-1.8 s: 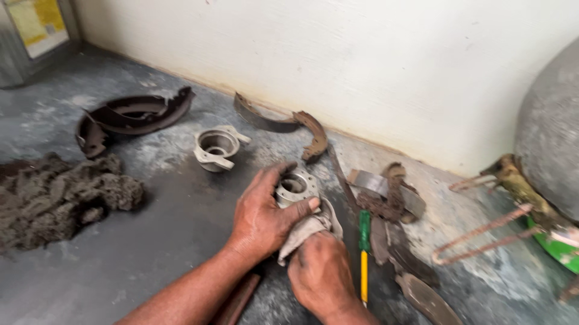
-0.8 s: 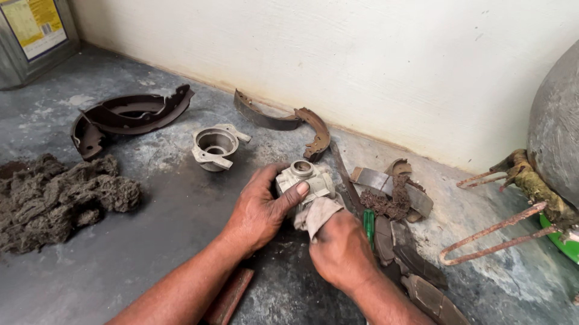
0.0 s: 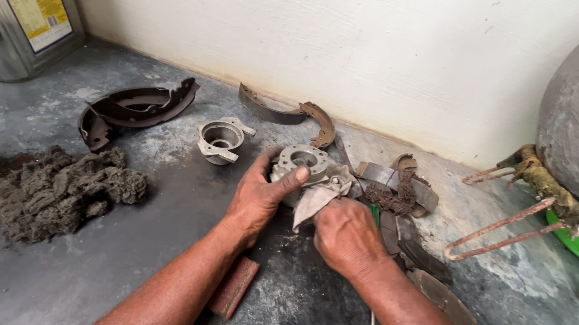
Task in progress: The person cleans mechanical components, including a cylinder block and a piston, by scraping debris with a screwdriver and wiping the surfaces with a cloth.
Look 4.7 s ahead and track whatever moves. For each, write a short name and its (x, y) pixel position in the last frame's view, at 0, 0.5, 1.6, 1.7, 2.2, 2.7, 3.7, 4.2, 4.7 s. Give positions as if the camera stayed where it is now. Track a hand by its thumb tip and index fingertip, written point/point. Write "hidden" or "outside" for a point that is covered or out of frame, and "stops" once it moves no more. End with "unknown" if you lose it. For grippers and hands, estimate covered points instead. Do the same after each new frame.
silver cylinder block housing: (301, 170) (305, 171) (297, 167) (305, 161) (298, 171) (291, 161) (303, 167) (303, 166) (310, 173)
dirty grey cloth rag: (323, 196) (314, 199) (335, 193) (328, 194) (320, 203) (307, 198) (312, 204) (315, 198) (307, 216)
left hand: (306, 173)/(284, 150) (304, 176)/(293, 152) (303, 185)/(284, 140) (283, 172)/(296, 153) (299, 186)/(291, 152) (287, 167)/(299, 165) (291, 171)/(299, 160) (275, 163)/(301, 160) (288, 175)/(305, 166)
right hand: (330, 214)/(324, 220) (302, 212)/(305, 204) (303, 198)/(297, 196) (297, 199)/(299, 199) (301, 206)/(292, 194) (277, 222)/(288, 207) (273, 223)/(285, 196) (288, 217)/(297, 208) (314, 209)/(300, 200)

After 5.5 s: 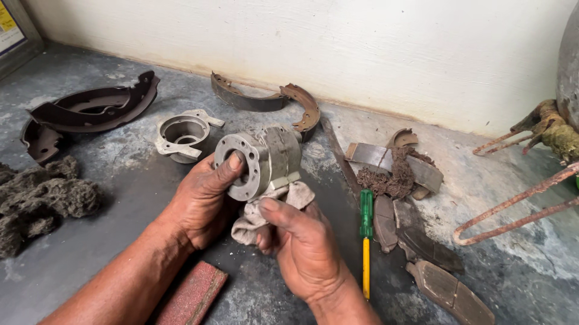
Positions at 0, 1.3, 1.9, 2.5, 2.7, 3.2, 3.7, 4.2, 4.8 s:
silver cylinder block housing: (259, 162) (258, 154) (252, 151) (255, 153) (252, 151) (255, 159) (256, 153) (253, 152) (265, 156)
dirty grey cloth rag: (270, 206) (273, 185) (335, 167) (304, 175) (265, 177) (270, 206) (333, 189) (261, 209) (270, 218)
left hand: (234, 156)/(262, 151) (242, 146)/(261, 140) (218, 127)/(257, 136) (225, 132)/(259, 143) (230, 135)/(256, 144) (245, 149)/(238, 143) (220, 129)/(260, 148) (238, 145)/(240, 140) (255, 157)/(263, 142)
right hand: (268, 202)/(260, 191) (261, 205)/(270, 202) (369, 149)/(359, 138) (322, 173)/(321, 167) (279, 198)/(284, 174) (273, 196)/(268, 194) (409, 171)/(382, 161) (334, 161)/(308, 153) (323, 174)/(313, 158)

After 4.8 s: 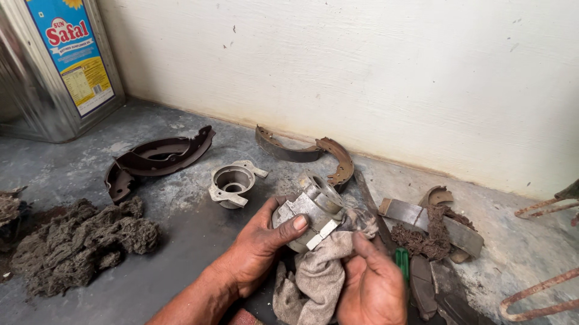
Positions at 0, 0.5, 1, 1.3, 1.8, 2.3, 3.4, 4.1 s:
silver cylinder block housing: (308, 215) (303, 214) (307, 222) (309, 226) (318, 243) (317, 253) (303, 249) (300, 261)
round metal cap with flanged ears: (233, 184) (233, 184) (233, 184) (233, 184) (233, 184) (233, 184) (245, 176) (298, 214)
dirty grey cloth rag: (315, 278) (311, 273) (387, 264) (406, 244) stops
left hand: (302, 218)/(305, 199) (293, 208)/(297, 199) (281, 190)/(312, 218) (286, 190)/(316, 225) (293, 196)/(318, 248) (275, 190)/(247, 190) (259, 197)/(238, 165) (292, 244)/(290, 177)
right hand: (361, 234)/(351, 216) (325, 250)/(327, 219) (432, 217)/(443, 216) (367, 244)/(395, 185) (306, 283)/(333, 195) (299, 286)/(323, 218) (301, 269)/(325, 210) (296, 268)/(322, 207)

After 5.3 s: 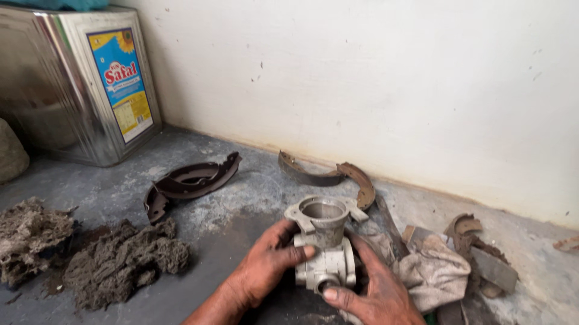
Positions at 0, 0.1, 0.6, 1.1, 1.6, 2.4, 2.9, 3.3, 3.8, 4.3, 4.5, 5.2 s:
dirty grey cloth rag: (430, 274) (430, 274) (430, 274) (430, 274) (430, 274) (430, 274) (430, 274) (412, 272) (440, 281) stops
left hand: (314, 248)/(316, 218) (322, 256)/(317, 226) (318, 242)/(321, 230) (324, 251)/(308, 215) (325, 244)/(315, 219) (321, 240)/(316, 231) (321, 242)/(318, 230) (317, 239)/(317, 226) (320, 240)/(319, 229) (304, 228)/(319, 228) (308, 233)/(317, 230) (317, 238)/(315, 227)
right hand: (328, 288)/(350, 233) (329, 284)/(349, 234) (334, 299)/(348, 231) (330, 294)/(347, 230) (330, 294)/(348, 231) (331, 289)/(348, 232) (331, 298)/(355, 230) (390, 316)/(389, 294) (359, 245)/(361, 229) (344, 240)/(340, 230) (342, 240)/(340, 230) (332, 238)/(335, 227)

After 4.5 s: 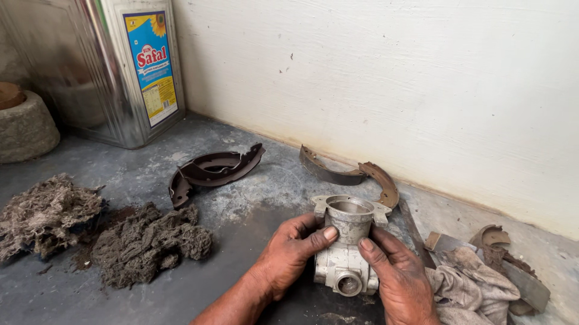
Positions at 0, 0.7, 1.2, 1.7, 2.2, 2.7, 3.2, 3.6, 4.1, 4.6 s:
silver cylinder block housing: (346, 270) (344, 267) (348, 269) (337, 269) (347, 271) (346, 270) (340, 274) (337, 282) (347, 272) (344, 266)
dirty grey cloth rag: (470, 290) (470, 290) (419, 279) (380, 223) (388, 251) (380, 260) (380, 267) (341, 259) (407, 291) (352, 279)
left hand: (334, 229)/(340, 226) (344, 235)/(338, 223) (349, 238)/(346, 224) (343, 238)/(343, 226) stops
right hand: (365, 238)/(362, 228) (357, 236)/(358, 225) (422, 290)/(420, 289) (358, 249)/(364, 237) (416, 278)/(405, 267) (390, 286)/(372, 269) (374, 269)/(370, 260) (357, 278)/(360, 248) (419, 299)/(430, 291) (346, 296)/(348, 281)

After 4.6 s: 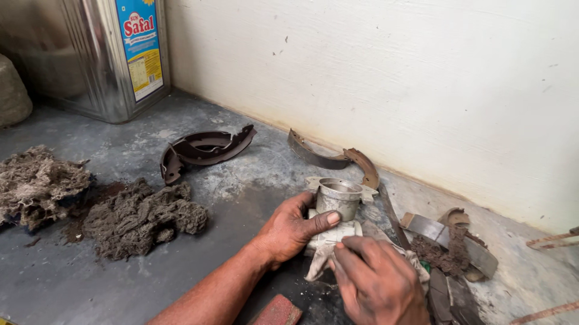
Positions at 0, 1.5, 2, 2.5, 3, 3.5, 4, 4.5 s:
dirty grey cloth rag: (344, 246) (373, 274) (351, 276) (339, 259) (332, 257) (331, 260) (347, 259) (362, 273)
left hand: (336, 215)/(333, 203) (337, 214)/(330, 205) (336, 214)/(332, 200) (339, 218)/(336, 210) (340, 226)/(342, 189) (345, 221)/(348, 193) (338, 217)/(330, 205) (338, 219)/(332, 206)
right hand: (335, 262)/(337, 249) (372, 278)/(376, 263) (398, 277)/(352, 250) (375, 244)/(340, 227) (391, 239)/(348, 211) (377, 242)/(338, 216) (338, 248)/(323, 237) (369, 225)/(374, 217)

